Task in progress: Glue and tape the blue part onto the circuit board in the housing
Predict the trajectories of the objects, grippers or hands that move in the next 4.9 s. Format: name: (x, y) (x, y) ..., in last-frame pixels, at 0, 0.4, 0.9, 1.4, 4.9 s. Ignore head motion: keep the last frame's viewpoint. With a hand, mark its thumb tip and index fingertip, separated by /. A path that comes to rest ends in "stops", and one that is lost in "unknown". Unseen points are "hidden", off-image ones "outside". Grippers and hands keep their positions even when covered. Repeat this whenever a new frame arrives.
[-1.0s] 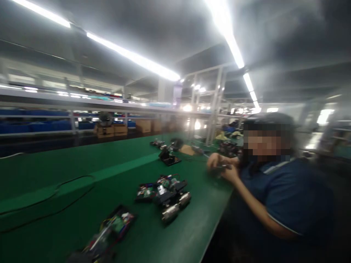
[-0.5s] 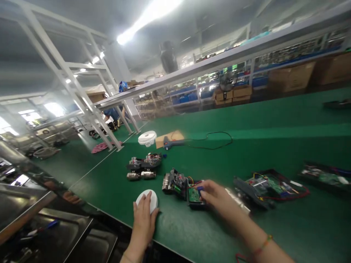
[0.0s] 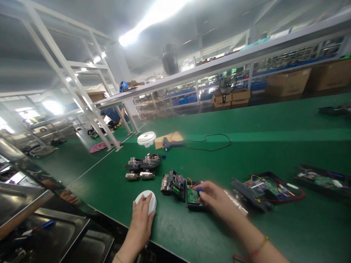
white tape roll: (146, 202) (148, 202) (184, 178) (183, 178) hidden
left hand: (150, 210)/(151, 195) (152, 209)/(153, 193) (187, 188)/(193, 178) (188, 189)/(193, 178) unknown

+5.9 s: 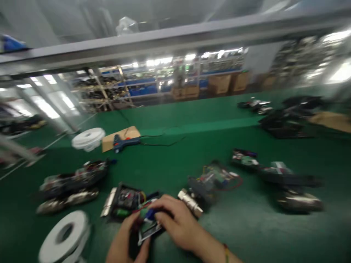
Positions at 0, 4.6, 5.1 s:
black housing with circuit board: (140, 214) (152, 163) hidden
right hand: (157, 214)/(149, 211) (158, 135)/(155, 134) (122, 146)/(122, 141)

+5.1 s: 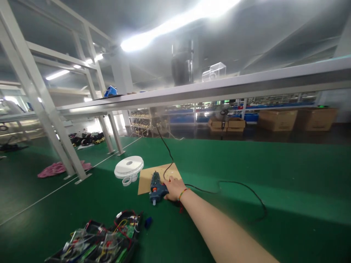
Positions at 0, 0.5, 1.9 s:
blue hot glue gun: (157, 189) (183, 170) outside
right hand: (163, 194)/(164, 185) (179, 177)/(178, 178) outside

